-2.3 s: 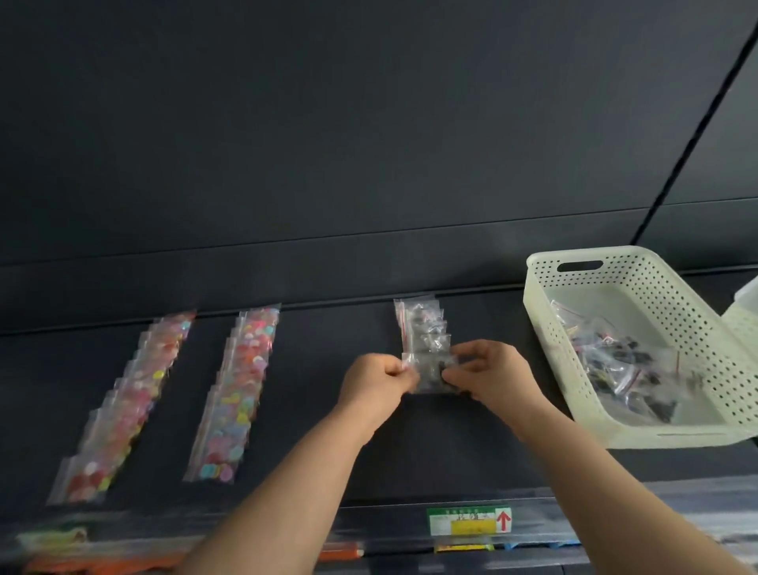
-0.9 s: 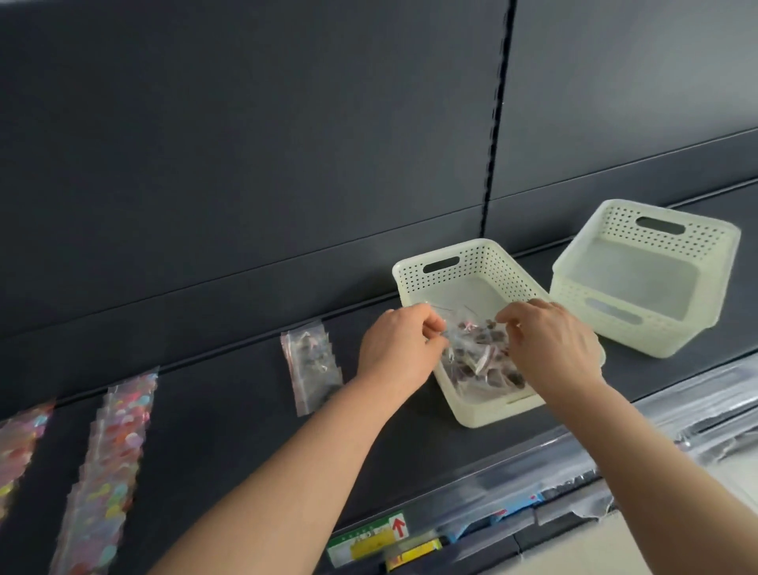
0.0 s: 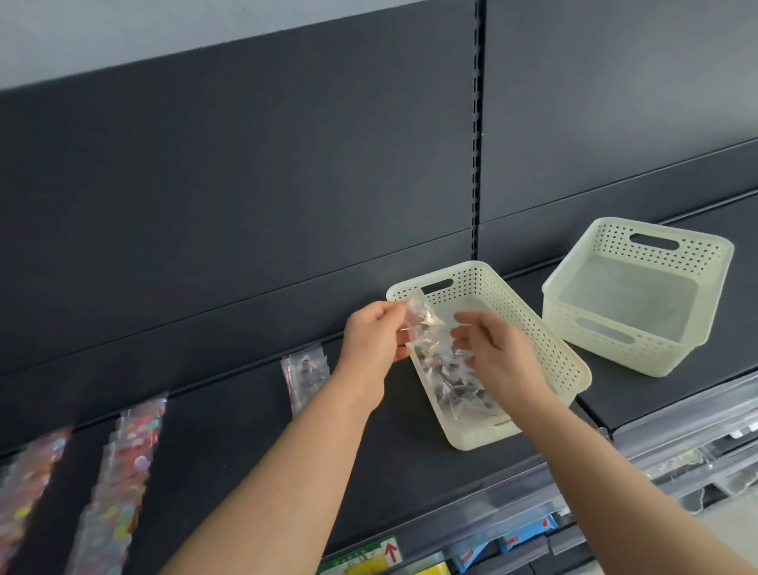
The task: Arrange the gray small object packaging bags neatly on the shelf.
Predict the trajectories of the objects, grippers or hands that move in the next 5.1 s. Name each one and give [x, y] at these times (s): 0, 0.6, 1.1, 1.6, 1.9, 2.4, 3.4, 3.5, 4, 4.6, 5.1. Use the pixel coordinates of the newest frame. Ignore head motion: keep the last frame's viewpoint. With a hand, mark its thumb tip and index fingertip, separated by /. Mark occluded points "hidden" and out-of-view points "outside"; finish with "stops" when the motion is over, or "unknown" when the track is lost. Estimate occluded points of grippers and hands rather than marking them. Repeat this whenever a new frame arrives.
small clear bag of metal parts: [422, 318] [309, 407] [312, 441] [311, 432] [316, 432] [325, 432] [325, 432] [325, 432] hidden hidden hidden
small clear bag of metal parts: hidden hidden hidden hidden hidden hidden [359, 374] [341, 387] [314, 463] [314, 445] hidden
left hand: [402, 310]/[417, 314] [295, 403]/[305, 404] [297, 437]/[300, 448] [295, 423]/[280, 429] [342, 387]/[336, 386] [450, 349]/[446, 335] [356, 366]/[351, 356] [333, 387]/[334, 384] [304, 459]/[298, 455] [306, 429]/[280, 424] [363, 382]/[365, 376]
right hand: [476, 323]/[454, 316] [329, 393]/[328, 380] [331, 431]/[342, 398] [336, 412]/[336, 399] [388, 370]/[378, 368] [514, 348]/[495, 347] [379, 356]/[374, 358] [359, 370]/[354, 370] [338, 446]/[333, 445] [337, 421]/[343, 400] [423, 367]/[409, 364]

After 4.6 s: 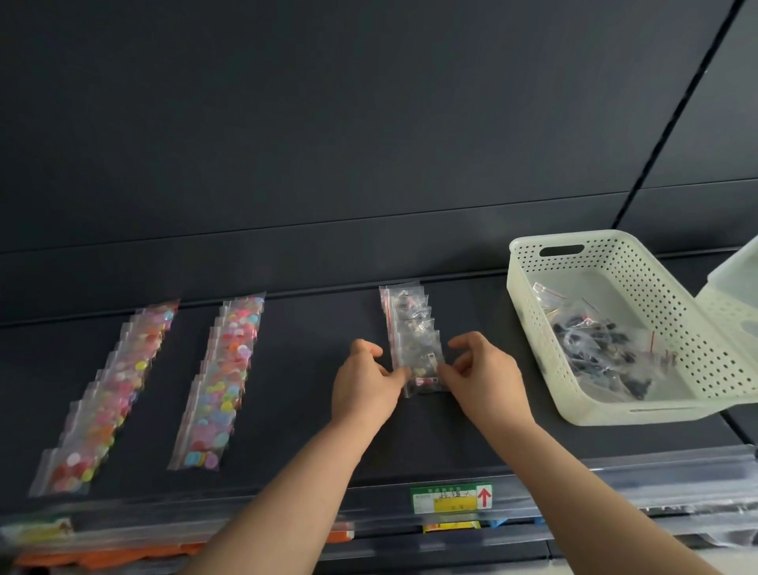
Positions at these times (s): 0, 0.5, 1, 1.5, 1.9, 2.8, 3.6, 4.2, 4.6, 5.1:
small clear bag of metal parts: [423, 378] hidden hidden hidden [459, 378] hidden hidden hidden hidden hidden
small clear bag of metal parts: hidden hidden hidden [608, 295] [528, 292] [425, 390] [428, 392] hidden hidden hidden
left hand: [408, 362]/[381, 349] [482, 330]/[487, 324] [547, 285]/[563, 281] [598, 278]/[600, 287] [504, 268]/[517, 275] [404, 379]/[405, 397] [405, 369]/[383, 373] [567, 309]/[570, 306] [598, 301]/[630, 289] [604, 262]/[619, 264]
right hand: [443, 362]/[451, 343] [556, 330]/[541, 324] [658, 332]/[639, 320] [690, 327]/[667, 312] [570, 284]/[550, 266] [444, 406]/[441, 374] [449, 379]/[461, 357] [657, 321]/[634, 317] [692, 326]/[662, 317] [670, 316]/[645, 307]

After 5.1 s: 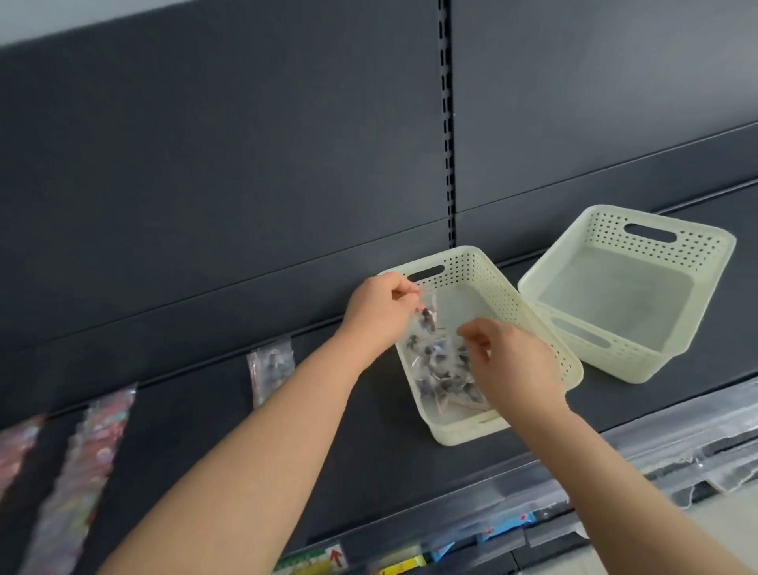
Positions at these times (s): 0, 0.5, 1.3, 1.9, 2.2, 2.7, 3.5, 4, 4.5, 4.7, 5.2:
small clear bag of metal parts: [425, 312] [253, 423] [257, 482] [261, 483] hidden hidden [280, 460] hidden hidden hidden hidden
small clear bag of metal parts: hidden hidden hidden hidden hidden hidden [451, 311] [323, 379] [279, 465] [284, 488] [290, 490]
left hand: [411, 295]/[423, 295] [260, 383]/[270, 394] [253, 474]/[257, 483] [263, 462]/[245, 469] [290, 427]/[286, 419] [422, 336]/[426, 328] [434, 298]/[444, 308] [303, 378]/[316, 379] [254, 470]/[258, 473] [263, 495]/[259, 506] [272, 480]/[247, 485]
right hand: [473, 333]/[457, 328] [255, 450]/[293, 387] [297, 474]/[295, 452] [295, 456]/[312, 419] [340, 414]/[332, 406] [518, 340]/[496, 336] [525, 343]/[509, 318] [345, 385]/[342, 391] [285, 473]/[291, 450] [296, 486]/[303, 460] [301, 477]/[312, 442]

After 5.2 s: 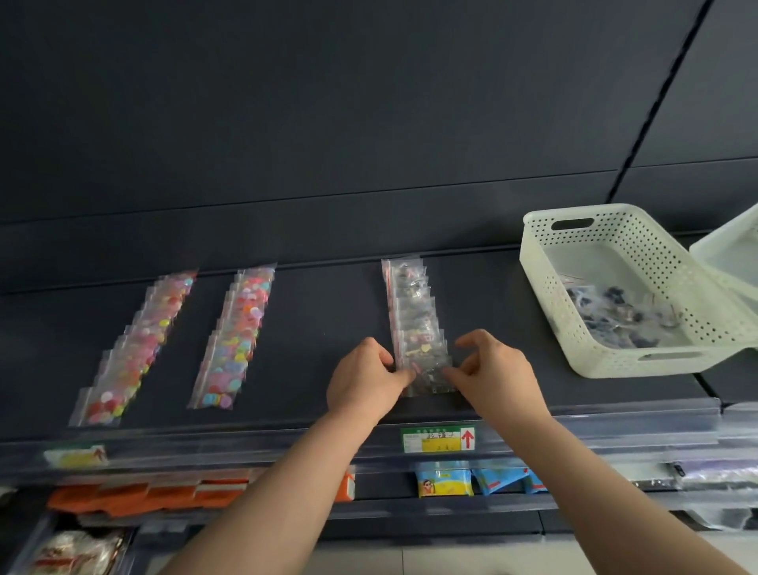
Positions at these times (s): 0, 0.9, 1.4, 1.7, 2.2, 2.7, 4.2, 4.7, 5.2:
small clear bag of metal parts: hidden hidden hidden hidden hidden [636, 255] [426, 389] hidden hidden
cream perforated basket with bags: [628, 293] [620, 290] [671, 298] [698, 299] stops
empty cream perforated basket: [730, 258] outside outside outside stops
left hand: [418, 362]/[394, 362] [581, 286]/[568, 275] [635, 288]/[620, 277] [662, 270]/[662, 258] [650, 281]/[658, 282] [623, 247]/[629, 249] [406, 370]/[387, 362] [534, 311]/[535, 303] [716, 330]/[706, 303]
right hand: [446, 366]/[456, 341] [711, 288]/[744, 270] [757, 296]/[754, 266] [747, 305]/[734, 272] outside/[753, 269] [704, 256]/[677, 232] [438, 372]/[452, 347] [618, 318]/[602, 307] outside/[754, 280]

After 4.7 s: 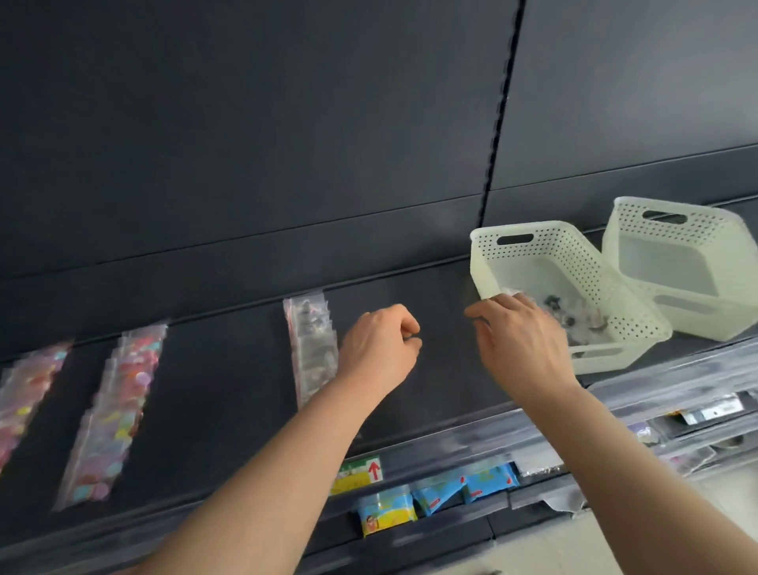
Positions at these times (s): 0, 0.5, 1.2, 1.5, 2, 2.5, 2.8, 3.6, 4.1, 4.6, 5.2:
small clear bag of metal parts: hidden hidden [499, 246] [430, 253] [399, 294] [390, 285] [393, 282] stops
small clear bag of metal parts: hidden hidden hidden hidden hidden hidden hidden hidden hidden [507, 244] [391, 285]
left hand: [416, 332]/[417, 324] [566, 324]/[558, 301] [477, 235]/[485, 241] [405, 250]/[411, 251] [379, 296]/[383, 296] [377, 288]/[371, 288] [372, 277]/[363, 278] [511, 265]/[521, 266] [510, 284]/[507, 284] [496, 229]/[503, 234] [371, 275]/[379, 279]
right hand: [485, 327]/[471, 320] [618, 297]/[587, 277] [533, 256]/[520, 234] [444, 265]/[438, 257] [416, 287]/[414, 279] [402, 278]/[412, 263] [414, 266]/[409, 257] [586, 260]/[563, 254] [586, 263]/[565, 250] [554, 234]/[538, 232] [438, 267]/[431, 254]

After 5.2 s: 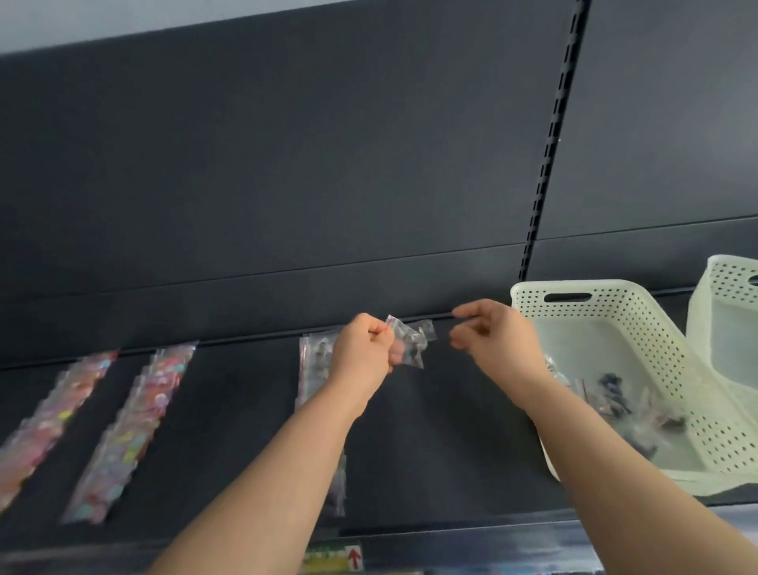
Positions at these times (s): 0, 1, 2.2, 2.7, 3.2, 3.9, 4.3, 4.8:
small clear bag of metal parts: hidden hidden hidden hidden hidden hidden [690, 422] [599, 304]
cream perforated basket with bags: [630, 385] [630, 385] [630, 385] [630, 385] [627, 378] [712, 373] stops
empty cream perforated basket: [727, 326] [727, 326] [727, 326] [727, 326] outside outside stops
left hand: [383, 330]/[390, 335] [388, 333]/[396, 339] [403, 335]/[385, 334] [505, 318]/[486, 324] [548, 335]/[549, 353] [595, 325]/[597, 316] [694, 430]/[665, 385] [591, 305]/[601, 310]
right hand: [460, 329]/[453, 313] [452, 327]/[443, 333] [427, 332]/[444, 322] [549, 319]/[534, 313] [690, 349]/[720, 346] [724, 365]/[687, 342] outside [646, 310]/[631, 300]

